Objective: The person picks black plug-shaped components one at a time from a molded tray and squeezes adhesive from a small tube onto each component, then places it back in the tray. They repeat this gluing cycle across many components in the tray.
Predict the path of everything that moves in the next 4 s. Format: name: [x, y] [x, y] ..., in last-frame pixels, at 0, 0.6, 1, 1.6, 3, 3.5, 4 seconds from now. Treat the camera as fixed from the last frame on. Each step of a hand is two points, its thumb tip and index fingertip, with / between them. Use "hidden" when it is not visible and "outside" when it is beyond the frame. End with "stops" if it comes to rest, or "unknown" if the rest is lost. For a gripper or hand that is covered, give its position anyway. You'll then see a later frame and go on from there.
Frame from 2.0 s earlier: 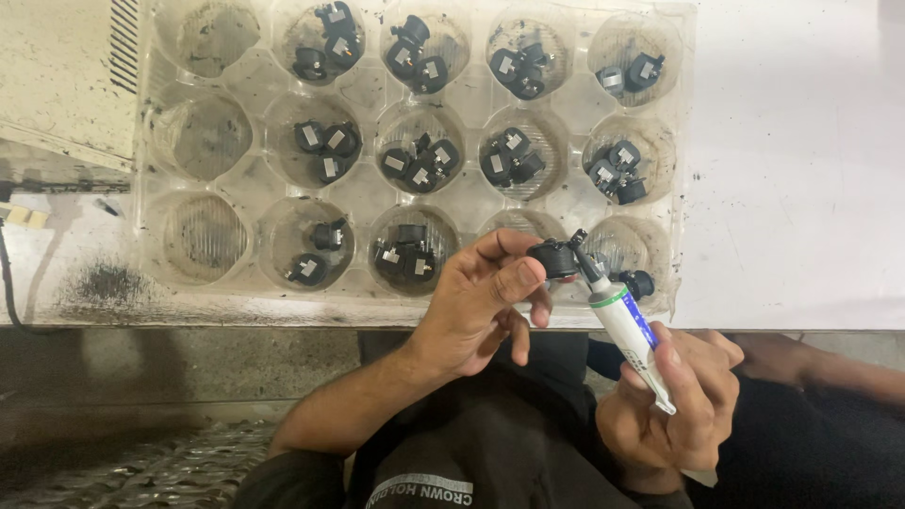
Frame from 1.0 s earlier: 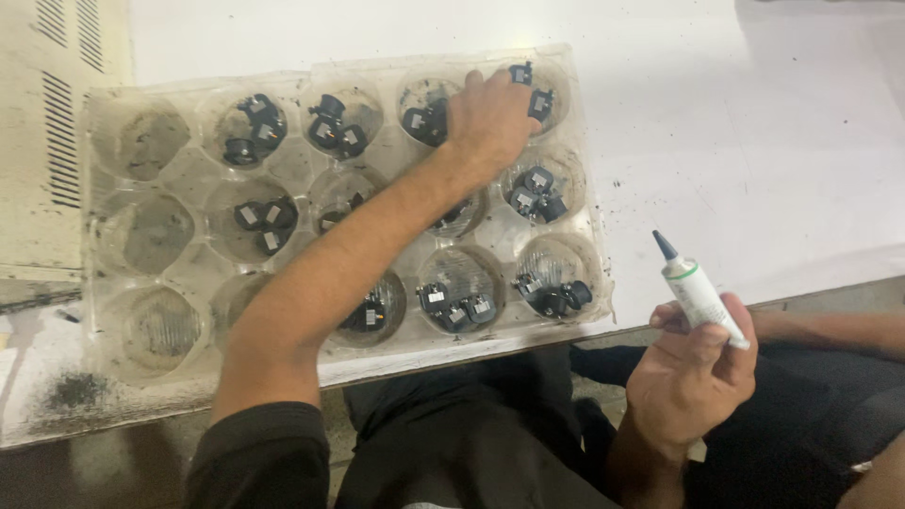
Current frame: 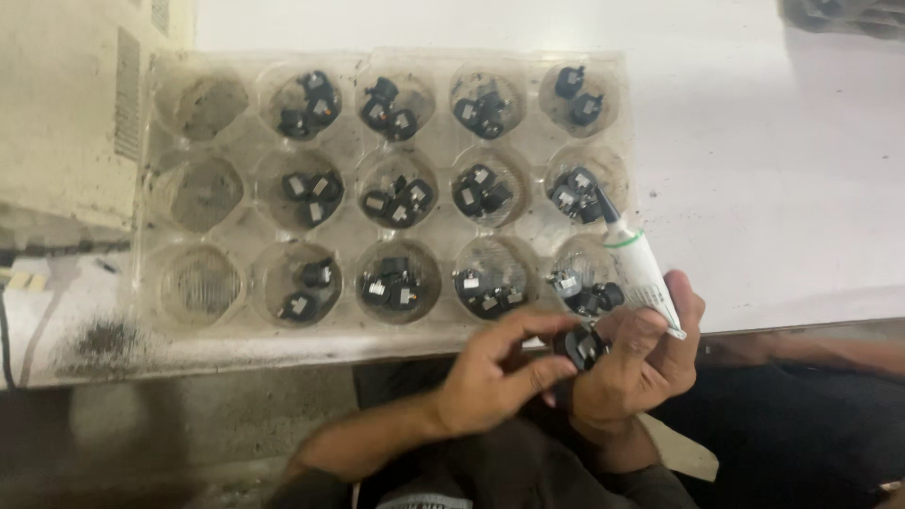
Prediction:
white adhesive tube: [641, 271] [576, 330] [581, 336] [588, 330] [699, 325] [710, 323] [776, 317]
black plug-shaped component: [583, 346] [489, 257] [488, 258] [504, 282] hidden [571, 120] [560, 114]
left hand: [559, 362]/[571, 320] [482, 286]/[490, 230] [478, 286]/[490, 232] [491, 295]/[499, 279] unknown
right hand: [658, 321]/[669, 280] [603, 360]/[614, 339] [606, 356]/[616, 348] [612, 360]/[623, 344] [720, 369]/[726, 342] [736, 368]/[740, 340] [804, 361]/[812, 320]

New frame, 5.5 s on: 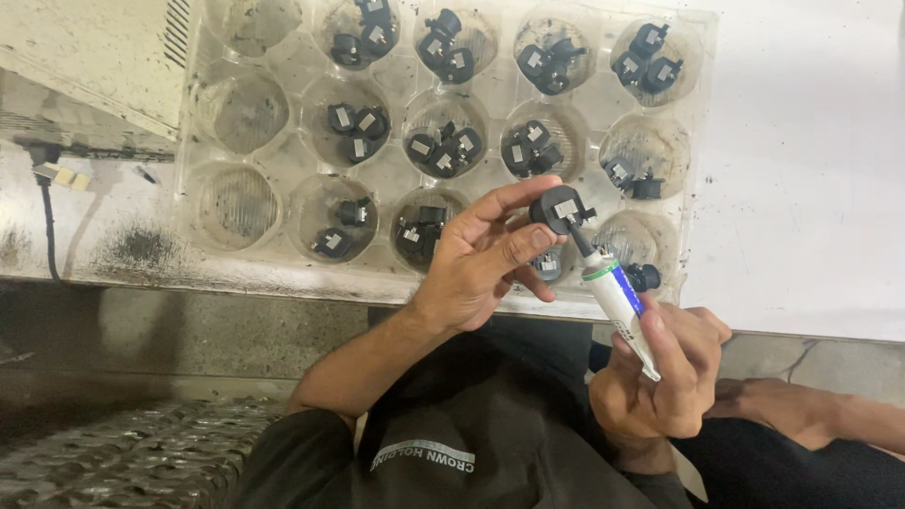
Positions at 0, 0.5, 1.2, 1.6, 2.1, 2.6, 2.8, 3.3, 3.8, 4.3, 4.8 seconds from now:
white adhesive tube: [617, 298] [613, 301] [616, 299] [611, 299] [746, 316] [769, 285] [708, 291] [625, 296] [606, 294] [625, 303] [613, 297]
black plug-shaped component: [560, 209] [558, 220] [557, 236] [564, 233] [649, 140] stops
black plug-shaped component: [645, 188] [645, 188] [645, 188] [645, 188] [645, 188] [664, 205] [640, 352] [541, 195] [546, 208] [551, 230] [553, 236]
left hand: [540, 237]/[554, 183] [534, 240]/[553, 200] [537, 250]/[541, 231] [534, 227]/[541, 244] [630, 149]/[631, 144] [643, 197]/[661, 199] [629, 340]/[650, 332] [514, 223]/[529, 171] [522, 234]/[540, 182] [528, 239]/[534, 223] [529, 243]/[536, 237]
right hand: [626, 326]/[651, 316] [623, 331]/[650, 320] [630, 329]/[650, 315] [622, 329]/[638, 313] [746, 350]/[778, 333] [785, 324]/[798, 284] [733, 338]/[750, 294] [637, 322]/[667, 310] [623, 318]/[643, 315] [637, 331]/[658, 328] [623, 329]/[645, 324]

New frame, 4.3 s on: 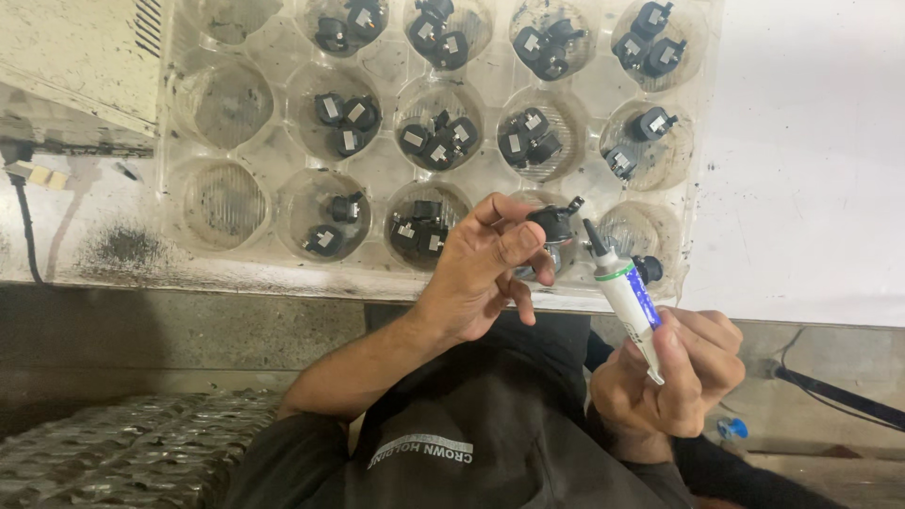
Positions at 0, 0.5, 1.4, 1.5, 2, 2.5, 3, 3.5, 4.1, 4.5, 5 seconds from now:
white adhesive tube: [628, 298] [616, 292] [739, 324] [765, 330] [757, 282] [645, 256] [601, 278] [591, 282] [606, 277] [604, 281] [667, 285]
black plug-shaped component: [552, 223] [553, 230] [664, 163] [661, 166] [665, 158] stops
black plug-shaped component: [622, 161] [622, 161] [620, 160] [620, 160] [619, 159] [571, 243] [534, 190] [532, 193] [535, 217] [540, 219] [570, 200]
left hand: [528, 233]/[534, 216] [529, 237]/[535, 230] [662, 183]/[659, 167] [650, 175]/[653, 168] [639, 178]/[622, 163] [552, 265]/[565, 221] [517, 221]/[527, 161] [510, 222]/[524, 175] [514, 228]/[521, 217] [518, 230]/[527, 220] [558, 208]/[548, 199]
right hand: [640, 326]/[663, 325] [626, 324]/[649, 320] [747, 368]/[769, 350] [776, 375]/[803, 352] [755, 312]/[784, 275] [649, 304]/[685, 264] [610, 296]/[631, 286] [604, 305]/[625, 294] [616, 301]/[638, 289] [615, 303]/[636, 292] [682, 306]/[700, 290]

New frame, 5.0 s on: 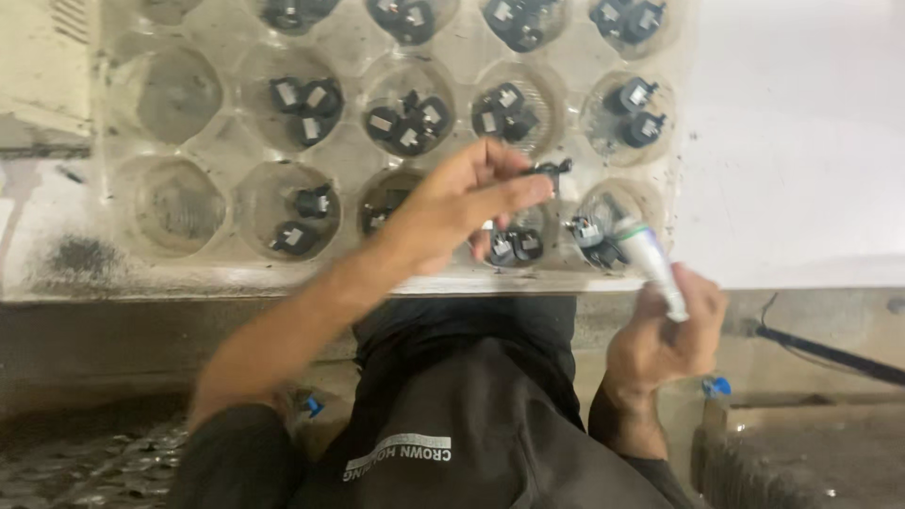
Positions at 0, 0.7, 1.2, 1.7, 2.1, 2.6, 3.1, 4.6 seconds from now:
white adhesive tube: [646, 259] [806, 252] [675, 260] [594, 269] [582, 265] [591, 278] [586, 267] [674, 259]
black plug-shaped component: [544, 177] [600, 123] stops
black plug-shaped component: [630, 248] [632, 251] [629, 330] [502, 182] [503, 182] [510, 209] [508, 211] hidden
black plug-shaped component: [585, 232] [585, 232] [585, 232] hidden hidden hidden hidden [606, 257]
left hand: [533, 186]/[523, 176] [623, 271]/[653, 244] [599, 347]/[610, 308] [487, 216]/[492, 154] [494, 217]/[499, 153] [491, 219]/[504, 186] [492, 221]/[493, 207] [611, 285]/[627, 243]
right hand: [662, 279]/[679, 262] [815, 296]/[823, 257] [682, 292]/[698, 253] [610, 292]/[640, 276] [602, 292]/[615, 282] [606, 300]/[626, 295] [602, 291]/[617, 289] [673, 293]/[696, 260]

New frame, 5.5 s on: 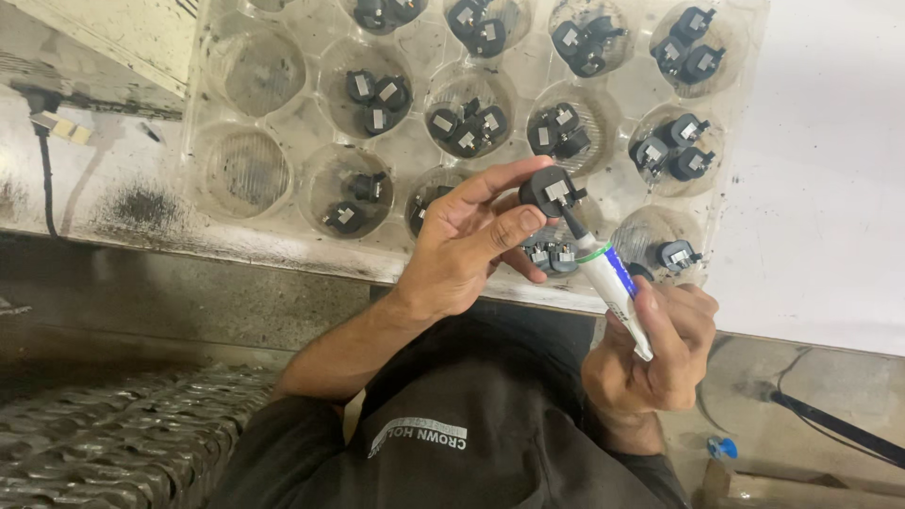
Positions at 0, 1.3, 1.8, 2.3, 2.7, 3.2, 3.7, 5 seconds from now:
white adhesive tube: [612, 283] [615, 289] [795, 314] [845, 312] [719, 284] [640, 270] [617, 270] [625, 280]
black plug-shaped component: [549, 191] [553, 220] [644, 250] [661, 226] stops
black plug-shaped component: [638, 273] [638, 273] [638, 273] [653, 296] [666, 315] [545, 170] [552, 181] [561, 216]
left hand: [531, 219]/[546, 162] [527, 228]/[534, 219] [641, 269]/[648, 239] [653, 297]/[631, 270] [642, 333]/[651, 304] [523, 205]/[531, 148] [535, 217]/[542, 154] [538, 223]/[546, 218]
right hand: [619, 301]/[643, 295] [625, 309]/[646, 306] [795, 349]/[824, 335] [866, 362]/[872, 320] [730, 318]/[754, 286] [653, 298]/[686, 278] [633, 294]/[656, 283] [641, 306]/[658, 298]

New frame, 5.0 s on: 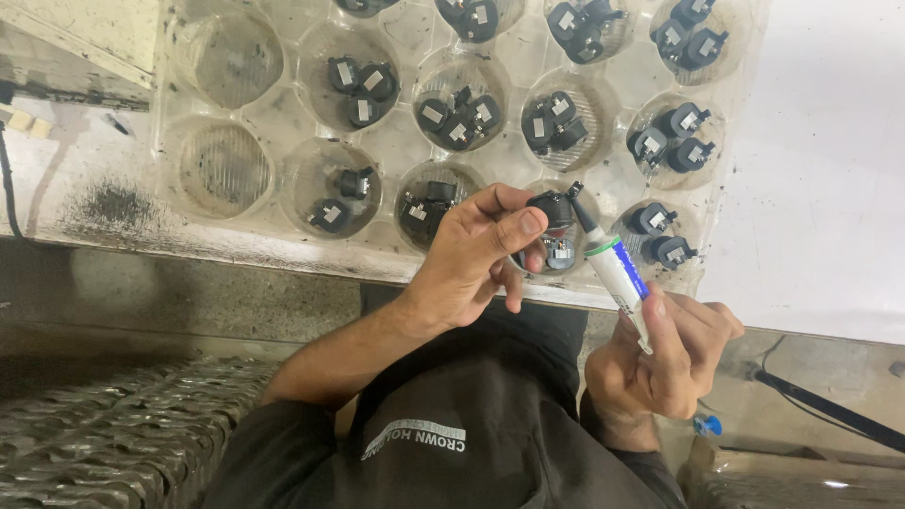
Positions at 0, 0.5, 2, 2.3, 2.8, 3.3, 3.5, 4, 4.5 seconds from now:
white adhesive tube: [618, 276] [736, 289] [647, 272] [602, 276] [601, 275] [616, 279] [610, 271] [601, 278] [690, 266]
black plug-shaped component: [553, 211] [617, 244] hidden [634, 266] stops
black plug-shaped component: [584, 45] hidden [544, 182] [542, 183] [540, 186] [544, 209] [546, 212] [543, 211] hidden
left hand: [529, 218]/[538, 212] [603, 263]/[619, 227] [522, 217]/[537, 161] [520, 214]/[536, 154] [520, 215]/[534, 160] [526, 218]/[528, 208] [524, 219]/[526, 209] [515, 205]/[522, 218] outside
right hand: [634, 302]/[652, 295] [746, 326]/[766, 308] [652, 303]/[688, 297] [607, 295]/[629, 303] [612, 300]/[627, 306] [623, 302]/[639, 310] [621, 298]/[632, 302] [610, 302]/[618, 301] [704, 304]/[720, 286]

